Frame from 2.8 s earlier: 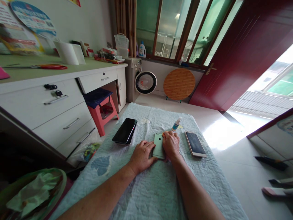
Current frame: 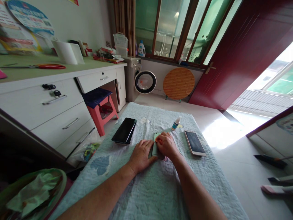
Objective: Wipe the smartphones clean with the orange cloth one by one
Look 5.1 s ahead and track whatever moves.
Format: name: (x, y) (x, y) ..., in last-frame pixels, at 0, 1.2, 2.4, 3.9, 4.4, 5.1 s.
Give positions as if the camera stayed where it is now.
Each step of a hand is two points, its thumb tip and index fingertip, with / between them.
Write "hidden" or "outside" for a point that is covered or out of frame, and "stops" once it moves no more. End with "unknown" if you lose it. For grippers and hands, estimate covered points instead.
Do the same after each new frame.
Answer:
orange cloth: (157, 142) (165, 136) (167, 151) (162, 160) (167, 159) (164, 155)
right hand: (159, 142)/(156, 142) (164, 136)/(162, 136) (166, 147)/(164, 148) (156, 155)/(154, 159) (163, 158)/(159, 161) (160, 150)/(156, 152)

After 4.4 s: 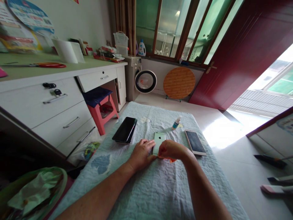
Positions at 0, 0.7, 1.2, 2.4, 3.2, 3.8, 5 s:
orange cloth: (168, 158) (164, 154) (165, 142) (162, 155) hidden hidden hidden
left hand: (156, 157)/(157, 144) (156, 158)/(157, 144) (157, 158)/(156, 143) (156, 157)/(156, 144) (156, 161)/(157, 146) (157, 157)/(157, 144) (157, 156)/(154, 135)
right hand: (163, 157)/(160, 160) (160, 149)/(157, 151) (165, 141)/(163, 142) (166, 156)/(162, 158) (154, 156)/(152, 157) (163, 152)/(160, 155) (156, 138)/(153, 139)

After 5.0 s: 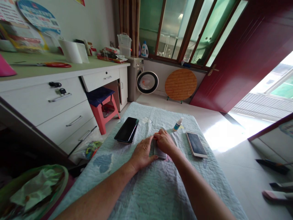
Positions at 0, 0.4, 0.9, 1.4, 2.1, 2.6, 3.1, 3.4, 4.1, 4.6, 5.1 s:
orange cloth: hidden hidden hidden hidden hidden hidden hidden hidden (168, 143) (168, 153) (168, 158)
left hand: (158, 157)/(155, 136) (156, 156)/(154, 137) (155, 154)/(155, 138) (156, 157)/(154, 136) (158, 157)/(159, 143) stops
right hand: (157, 138)/(154, 140) (156, 149)/(154, 150) (157, 157)/(154, 161) (155, 152)/(154, 152) (156, 137)/(155, 139) (158, 133)/(155, 135) (163, 134)/(161, 134) (167, 135)/(164, 135) (169, 144)/(167, 145) (169, 154)/(167, 157) (172, 159)/(169, 163)

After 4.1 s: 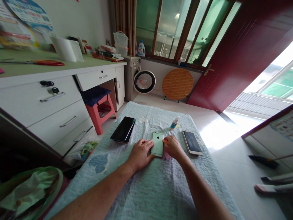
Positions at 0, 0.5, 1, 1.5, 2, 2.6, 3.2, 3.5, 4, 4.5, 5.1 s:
orange cloth: (164, 142) (164, 151) (165, 156) (164, 158) hidden hidden hidden hidden (158, 159) stops
left hand: (155, 156)/(155, 144) (154, 155)/(155, 143) (154, 155)/(155, 144) (154, 155)/(155, 143) (154, 155)/(155, 144) (154, 155)/(155, 144) (153, 150)/(155, 143) (150, 149)/(155, 144) stops
right hand: (166, 143)/(163, 143) (166, 152)/(163, 156) (168, 157)/(165, 162) (167, 157)/(164, 163) (165, 159)/(164, 165) (160, 159)/(159, 165) (154, 158)/(153, 164) (151, 158)/(150, 163) (160, 157)/(158, 163) (153, 156)/(152, 158) (162, 157)/(160, 160)

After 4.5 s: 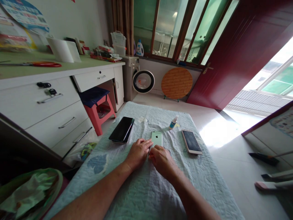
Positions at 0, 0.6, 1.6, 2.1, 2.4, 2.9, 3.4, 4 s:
orange cloth: (158, 158) (159, 158) (159, 142) (157, 130) (154, 139) (158, 143) (169, 140) (173, 139)
left hand: (148, 150)/(154, 143) (147, 150)/(154, 143) (147, 150)/(154, 142) (154, 157)/(154, 143) (155, 157)/(155, 142) (154, 156)/(154, 143) (152, 155)/(153, 144) (155, 156)/(152, 143)
right hand: (152, 155)/(151, 158) (161, 156)/(159, 159) (158, 143)/(156, 145) (155, 132)/(154, 134) (154, 141)/(152, 143) (160, 145)/(155, 146) (172, 141)/(167, 138) (168, 145)/(165, 142)

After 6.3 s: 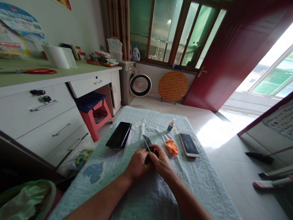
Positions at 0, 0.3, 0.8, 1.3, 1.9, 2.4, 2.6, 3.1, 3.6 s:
silver-green iPhone: (149, 147) (154, 149) (155, 150) (156, 149) (156, 150) (172, 143) (186, 139) (189, 141) (188, 141)
left hand: (152, 159)/(153, 160) (144, 154)/(150, 149) (145, 154)/(149, 148) stops

